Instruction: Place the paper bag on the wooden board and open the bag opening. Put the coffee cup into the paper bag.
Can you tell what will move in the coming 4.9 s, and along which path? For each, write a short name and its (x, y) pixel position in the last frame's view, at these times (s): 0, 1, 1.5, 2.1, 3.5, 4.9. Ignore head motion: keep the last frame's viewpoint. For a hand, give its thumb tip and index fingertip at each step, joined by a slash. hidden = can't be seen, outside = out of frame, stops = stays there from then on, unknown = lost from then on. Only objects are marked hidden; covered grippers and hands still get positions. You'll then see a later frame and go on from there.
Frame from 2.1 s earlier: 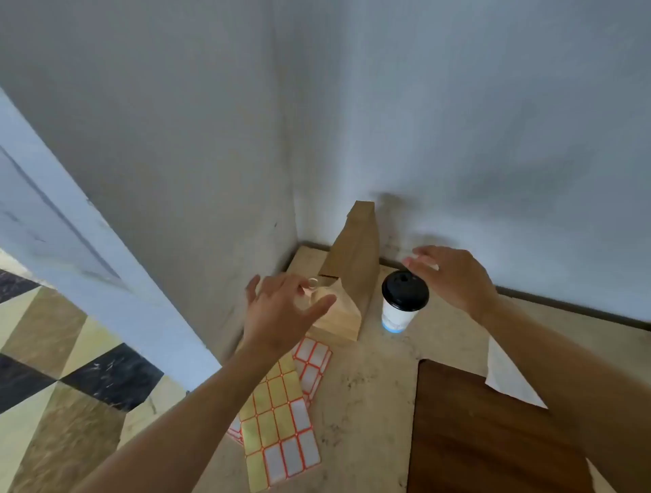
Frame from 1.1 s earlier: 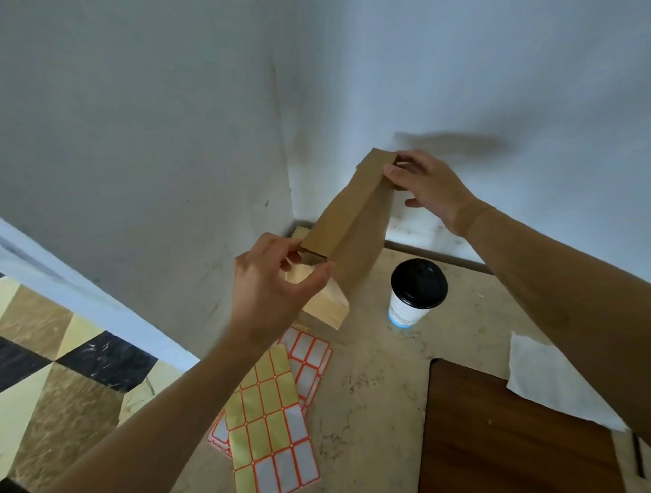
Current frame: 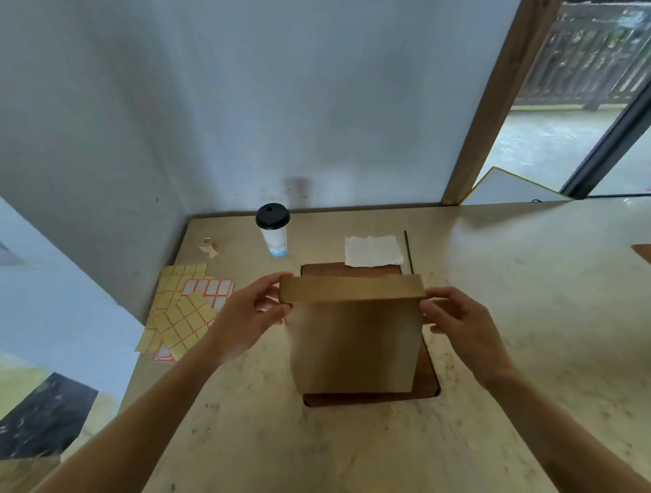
brown paper bag: (354, 333) (348, 353) (347, 354) (353, 337) (346, 333) (347, 310)
left hand: (286, 311)/(291, 277) (305, 328)/(302, 299) (307, 340)/(302, 327) (333, 303)/(325, 310) (326, 376)/(335, 294) (314, 346)/(324, 273)
right hand: (422, 306)/(419, 299) (376, 331)/(370, 298) (381, 338)/(387, 323) (389, 363)/(389, 358) (357, 372)/(337, 294) (276, 239)/(266, 200)

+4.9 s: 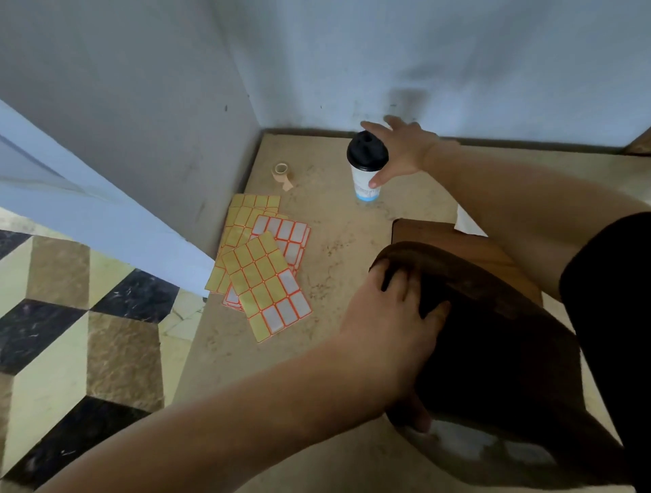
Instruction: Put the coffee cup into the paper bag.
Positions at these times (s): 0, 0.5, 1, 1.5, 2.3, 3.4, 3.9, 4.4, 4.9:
brown paper bag: (498, 366) (492, 369) (469, 337) (462, 331) (443, 327) (426, 325) (427, 329) (439, 337) (429, 350)
white coffee cup with black lid: (367, 167) (371, 172) (443, 140) (639, 340) (431, 368) hidden hidden hidden hidden
left hand: (425, 389)/(458, 281) (429, 360)/(463, 284) (432, 405)/(467, 290) (432, 417)/(462, 289) (417, 426)/(435, 293) (401, 424)/(428, 291) (406, 429)/(436, 293) (420, 425)/(461, 300) (460, 401)/(510, 308)
right hand: (373, 187)/(366, 125) (376, 181)/(366, 140) (446, 161)/(446, 79) (616, 400)/(621, 208) (442, 409)/(441, 320) (377, 379)/(375, 312) (412, 411)/(406, 326) (516, 461)/(506, 333) (567, 423)/(532, 326)

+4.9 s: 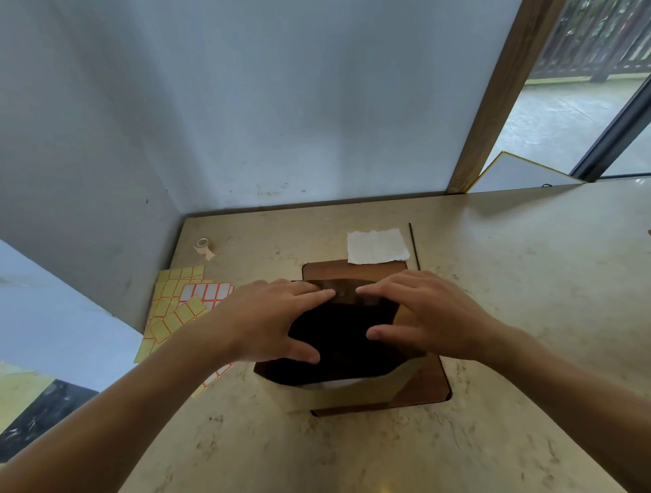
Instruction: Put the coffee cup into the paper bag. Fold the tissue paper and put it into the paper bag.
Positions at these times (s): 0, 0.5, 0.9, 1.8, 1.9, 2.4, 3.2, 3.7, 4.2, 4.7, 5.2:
brown paper bag: (341, 344) (341, 344) (341, 344) (341, 344) (341, 344) (341, 344) (341, 344) (341, 344) (341, 344) (345, 358) (348, 345)
white tissue paper: (377, 246) (377, 246) (377, 246) (377, 246) (377, 244) (374, 230) (354, 224) (345, 241) (352, 300) (344, 334) (374, 344)
left hand: (325, 348)/(344, 282) (345, 248)/(351, 242) (356, 233)/(360, 232) (373, 231)/(374, 233) (371, 228)/(372, 230) (360, 223)/(362, 214) (336, 208)/(330, 205) (325, 240)/(319, 216) (305, 314)/(307, 308) (306, 403)/(303, 347) (303, 410)/(314, 305)
right hand: (368, 327)/(353, 287) (389, 239)/(390, 240) (378, 246)/(386, 244) (385, 251)/(387, 254) (388, 250)/(388, 252) (387, 222)/(387, 221) (364, 212)/(366, 207) (357, 238)/(358, 221) (353, 286)/(344, 282) (347, 315)/(338, 313) (374, 322)/(372, 325)

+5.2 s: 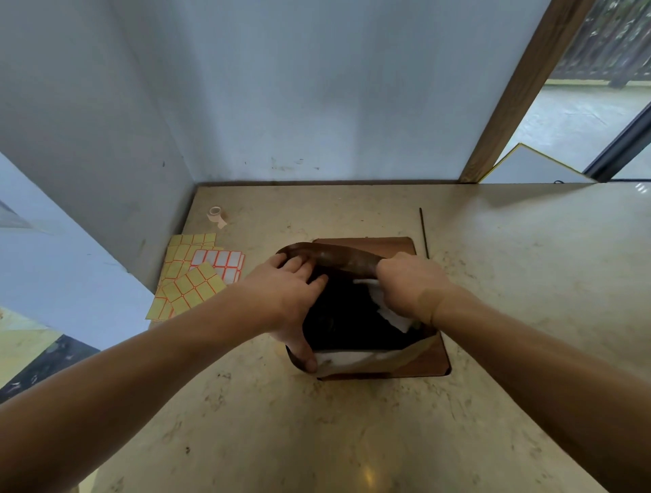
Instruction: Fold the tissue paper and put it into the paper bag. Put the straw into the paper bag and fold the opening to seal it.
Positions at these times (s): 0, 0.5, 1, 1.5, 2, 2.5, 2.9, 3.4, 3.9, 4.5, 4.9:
brown paper bag: (356, 315) (353, 316) (352, 319) (354, 319) (353, 317) (354, 315) (360, 312) (354, 317) (364, 326) (363, 339) (358, 332)
white tissue paper: (389, 307) (375, 326) hidden hidden hidden hidden (351, 337) stops
thin black straw: (424, 233) (424, 233) (424, 233) (424, 233) (424, 233) (424, 233) (424, 233) (424, 233) (424, 233) (414, 232) (380, 215)
left hand: (318, 362)/(331, 269) (321, 364)/(341, 271) (318, 360)/(337, 268) (321, 358)/(340, 268) (320, 361)/(341, 270) (322, 356)/(347, 269) (338, 342)/(358, 261) (342, 340)/(367, 258) (344, 343)/(368, 258) (343, 349)/(366, 259) (337, 353)/(362, 263)
right hand: (389, 288)/(387, 290) (357, 296)/(358, 294) (342, 307)/(344, 296) (344, 320)/(342, 305) (346, 325)/(340, 313) (357, 307)/(348, 305) (394, 289)/(374, 269) (436, 230)/(437, 227) (419, 257)/(430, 254) (428, 253)/(430, 259) (402, 229)/(401, 229)

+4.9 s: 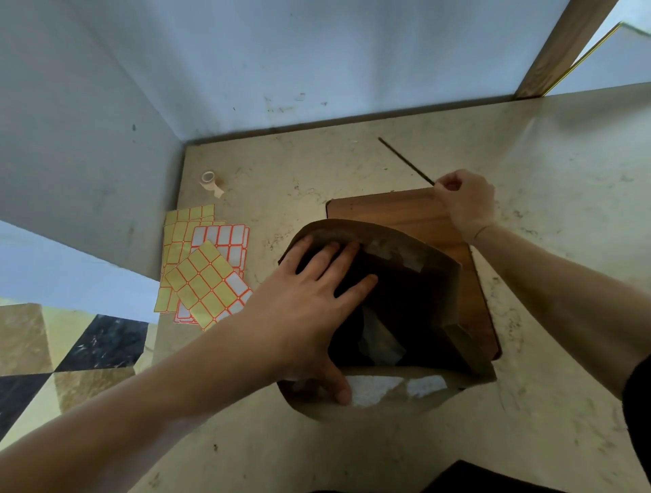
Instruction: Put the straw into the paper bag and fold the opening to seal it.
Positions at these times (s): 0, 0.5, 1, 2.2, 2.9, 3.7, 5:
brown paper bag: (387, 320) (380, 298) (385, 292) (373, 292) (377, 292) (368, 306) (374, 320)
thin black straw: (408, 162) (391, 150) (471, 325) hidden hidden hidden hidden
left hand: (359, 389)/(387, 262) (357, 381)/(385, 264) (358, 379)/(380, 266) (350, 381)/(368, 260) (353, 380)/(376, 259) (340, 337)/(353, 278) (296, 303)/(311, 282)
right hand: (439, 184)/(438, 184) (483, 127)/(486, 107) (567, 285)/(566, 257) (354, 314)/(354, 301) (360, 322)/(361, 307) (445, 313)/(429, 272) (437, 319)/(431, 315)

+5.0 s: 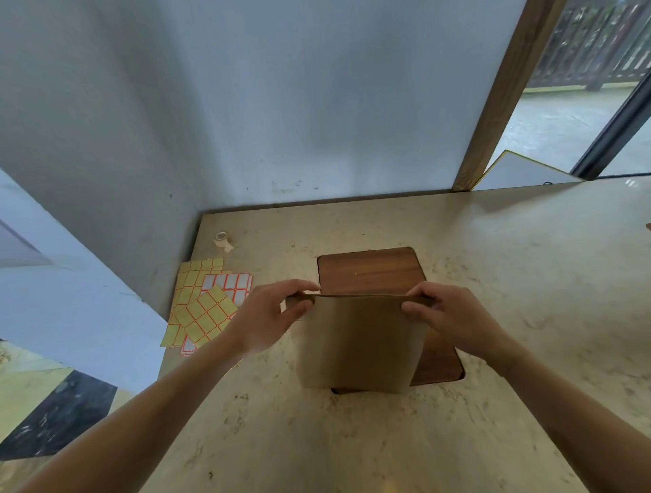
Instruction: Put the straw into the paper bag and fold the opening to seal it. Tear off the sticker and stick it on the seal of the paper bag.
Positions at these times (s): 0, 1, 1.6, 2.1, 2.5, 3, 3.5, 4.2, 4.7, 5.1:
brown paper bag: (360, 341) (357, 349) (363, 344) (364, 345) (372, 343) (389, 340) stops
left hand: (307, 300)/(318, 285) (328, 315)/(324, 317) (306, 314)/(307, 313) (310, 321)/(309, 312) (222, 334)/(223, 327) (221, 352)/(217, 341) (226, 360)/(217, 339) (231, 369)/(216, 342) stops
right hand: (404, 307)/(400, 304) (384, 320)/(380, 318) (400, 305)/(393, 303) (388, 314)/(383, 305) (304, 311)/(303, 302) (226, 323)/(227, 321) (243, 338)/(247, 319) (244, 335)/(250, 319) (235, 328)/(244, 319) (236, 360)/(238, 357)

